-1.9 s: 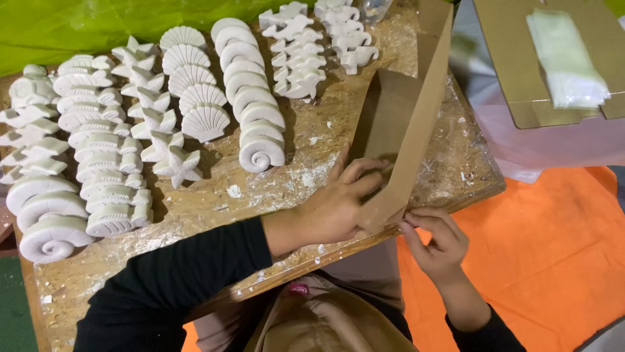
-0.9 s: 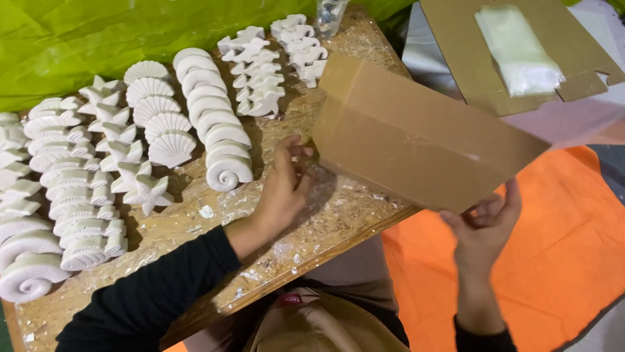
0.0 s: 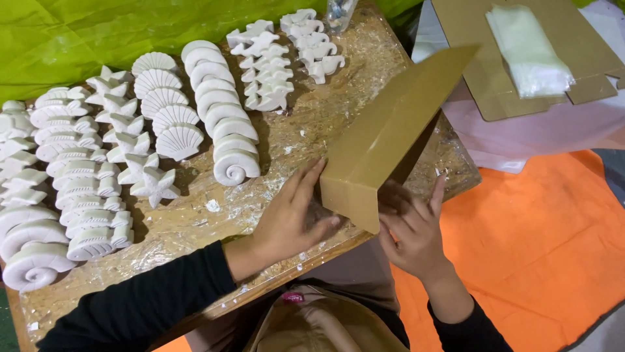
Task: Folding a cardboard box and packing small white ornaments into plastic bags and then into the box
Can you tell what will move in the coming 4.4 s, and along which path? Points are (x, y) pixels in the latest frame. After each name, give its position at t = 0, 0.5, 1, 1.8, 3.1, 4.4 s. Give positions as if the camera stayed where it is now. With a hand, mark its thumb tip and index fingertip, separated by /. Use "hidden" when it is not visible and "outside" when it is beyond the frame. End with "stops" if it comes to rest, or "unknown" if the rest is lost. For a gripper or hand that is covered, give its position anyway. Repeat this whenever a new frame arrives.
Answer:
brown cardboard box: (389, 147) (380, 140) (383, 136) (379, 133) stops
left hand: (333, 219)/(323, 160) (311, 169)/(300, 155) (313, 178)/(304, 163) (310, 188)/(307, 161) (322, 183)/(305, 151) (324, 184)/(304, 145)
right hand: (376, 216)/(373, 213) (342, 230)/(339, 212) (348, 214)/(334, 191) (354, 186)/(339, 189) (344, 188)/(341, 192) (344, 192)/(338, 194)

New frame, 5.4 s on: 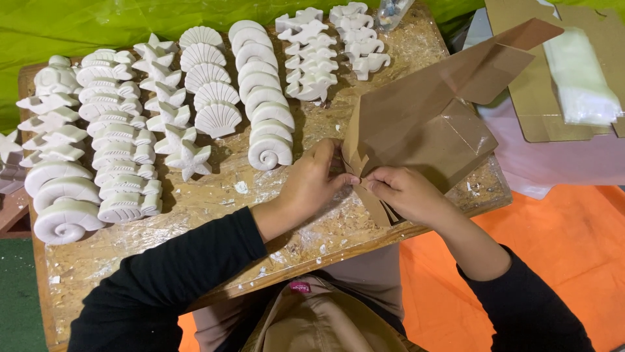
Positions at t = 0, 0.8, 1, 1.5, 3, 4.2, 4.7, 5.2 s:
brown cardboard box: (420, 135) (424, 138) (423, 138) (429, 141) (422, 135) (430, 144) (446, 169) (451, 174)
left hand: (361, 180)/(339, 150) (363, 177)/(340, 142) (356, 183)/(348, 165) (362, 181)/(385, 200) (362, 159)/(394, 181) (355, 170)/(390, 198) (353, 176)/(353, 178) (372, 210)/(362, 175)
right hand: (373, 188)/(366, 193) (373, 190)/(369, 189) (371, 190)/(368, 189) (373, 171)/(378, 175) (380, 196)/(380, 200) (366, 192)/(380, 201) (373, 193)/(378, 178) (362, 183)/(388, 201)

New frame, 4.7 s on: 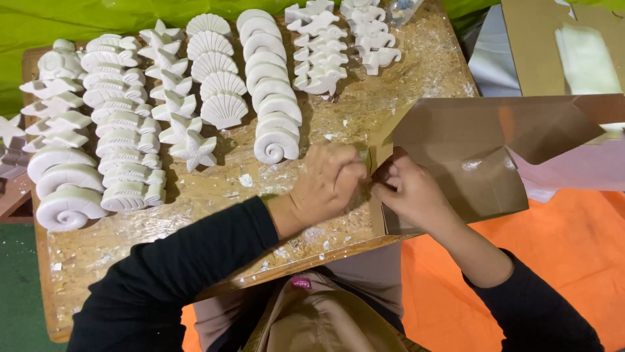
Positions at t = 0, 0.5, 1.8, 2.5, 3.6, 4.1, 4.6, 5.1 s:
brown cardboard box: (454, 168) (459, 174) (451, 146) (448, 144) (449, 155) (445, 153) (428, 143) (429, 137)
left hand: (359, 172)/(359, 174) (377, 207)/(368, 172) (395, 196)/(366, 136) (393, 188)/(365, 138) (374, 175)/(357, 140) (378, 217)/(373, 215) (369, 179)/(373, 177) (371, 176)/(382, 169)
right hand: (378, 190)/(384, 175) (367, 180)/(393, 199) (387, 161)/(406, 176) (386, 155)/(392, 143) (389, 169)/(396, 168) (368, 196)/(371, 182) (377, 196)/(393, 191) (384, 222)/(402, 193)

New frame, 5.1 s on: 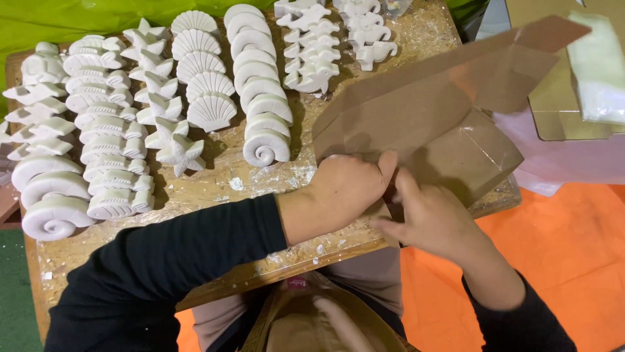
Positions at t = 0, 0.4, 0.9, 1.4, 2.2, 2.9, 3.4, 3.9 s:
left hand: (365, 179)/(376, 171) (362, 184)/(366, 184) (371, 180)/(374, 182) (377, 187)/(373, 184) (375, 189)/(377, 183) (378, 185)/(376, 186) (368, 179)/(365, 188) (385, 196)/(384, 183)
right hand: (380, 225)/(398, 195) (392, 210)/(399, 209) (393, 201)/(403, 206) (394, 204)/(398, 206) (388, 200)/(393, 200) (386, 199)/(391, 201) (398, 188)/(392, 194) (394, 199)/(394, 197)

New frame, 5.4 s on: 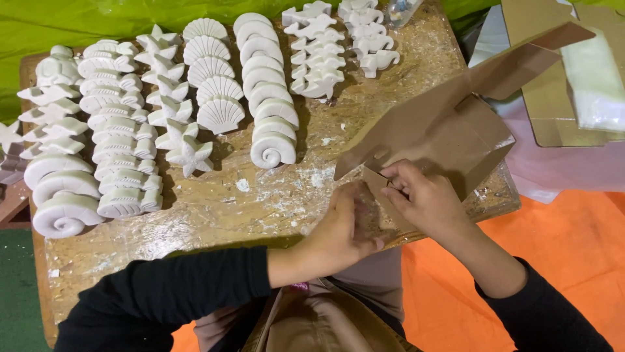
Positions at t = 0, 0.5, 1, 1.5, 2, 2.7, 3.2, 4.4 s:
brown cardboard box: (435, 137) (437, 142) (448, 163) (442, 155) (444, 163) (441, 162) (444, 166) (448, 169)
left hand: (384, 245)/(360, 187) (378, 184)/(370, 169) (373, 186)/(372, 160) (404, 233)/(359, 157) (409, 231)/(375, 166) (382, 178)/(362, 155) (380, 170)/(372, 168) (375, 164)/(372, 174)
right hand: (390, 195)/(388, 174) (396, 203)/(391, 187) (371, 179)/(378, 173) (379, 161)/(397, 179) (397, 174)/(402, 179) (383, 148)/(393, 155) (390, 152)/(401, 157) (369, 147)/(384, 157)

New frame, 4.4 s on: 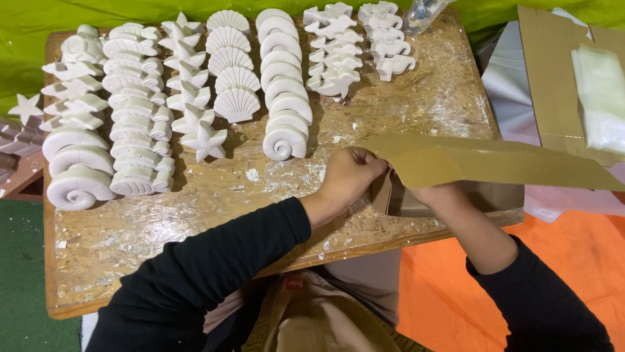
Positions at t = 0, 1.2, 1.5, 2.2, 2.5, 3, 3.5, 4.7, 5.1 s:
brown cardboard box: (454, 174) (460, 154) (454, 166) (456, 173) (456, 175) (456, 174) (458, 177) (458, 185) (461, 187)
left hand: (382, 164)/(378, 174) (387, 170)/(385, 162) (383, 169)/(383, 163) (383, 168)/(382, 161) (384, 169)/(381, 162) (390, 167)/(387, 160) (384, 171)/(382, 164) (396, 193)/(383, 140) (394, 184)/(388, 144)
right hand: (378, 148)/(392, 159) (393, 157)/(403, 155) (401, 146)/(409, 156) (409, 156)/(409, 160) (421, 168)/(422, 169) (407, 179)/(409, 177) (406, 184)/(409, 178) (403, 181)/(407, 160) (409, 195)/(413, 168)

